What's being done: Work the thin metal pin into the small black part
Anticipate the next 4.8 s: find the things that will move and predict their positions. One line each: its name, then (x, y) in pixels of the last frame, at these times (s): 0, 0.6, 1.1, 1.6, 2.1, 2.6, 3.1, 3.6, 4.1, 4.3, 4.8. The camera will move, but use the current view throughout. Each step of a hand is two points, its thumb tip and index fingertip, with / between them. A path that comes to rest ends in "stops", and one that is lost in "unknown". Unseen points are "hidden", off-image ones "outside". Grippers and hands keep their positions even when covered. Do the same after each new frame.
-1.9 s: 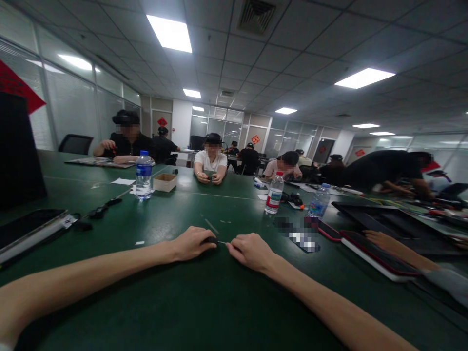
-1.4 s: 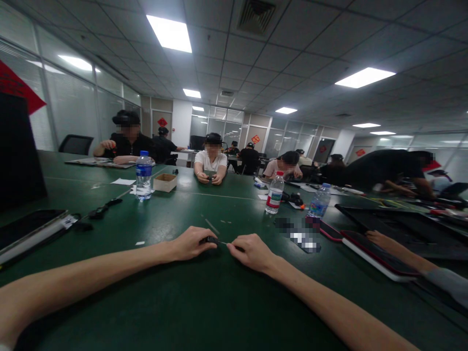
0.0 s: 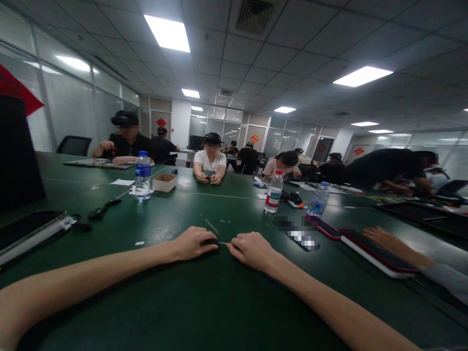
thin metal pin: (223, 243) (223, 245) (222, 243) (223, 244) (222, 243) (209, 265) (224, 242) (222, 242) (223, 239) stops
right hand: (252, 243)/(260, 247) (251, 245)/(257, 252) (251, 244)/(256, 251) (250, 243)/(256, 251) (251, 244)/(256, 251) (243, 261)/(248, 264) (252, 241)/(256, 246) (250, 243)/(254, 247) (251, 239)/(255, 243) stops

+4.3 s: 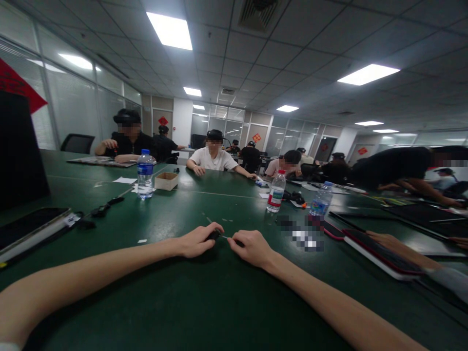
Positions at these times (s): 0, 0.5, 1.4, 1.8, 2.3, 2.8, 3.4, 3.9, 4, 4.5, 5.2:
thin metal pin: (225, 237) (225, 238) (226, 238) (226, 240) (226, 240) (227, 242) (223, 247) (223, 245) (223, 245) (225, 242) (226, 241)
left hand: (238, 239)/(247, 231) (242, 243)/(245, 234) (242, 241)/(250, 234) (243, 242)/(249, 235) stops

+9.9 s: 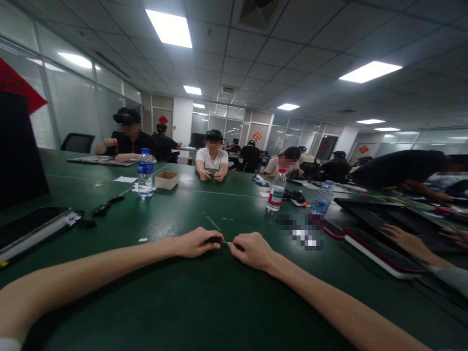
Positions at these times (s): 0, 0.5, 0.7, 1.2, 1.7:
thin metal pin: (225, 242) (226, 242) (212, 255) (225, 245) (225, 244)
right hand: (254, 242)/(260, 248) (253, 242)/(258, 248) (245, 251)/(249, 254) (255, 243)/(261, 246) (254, 243)/(261, 247)

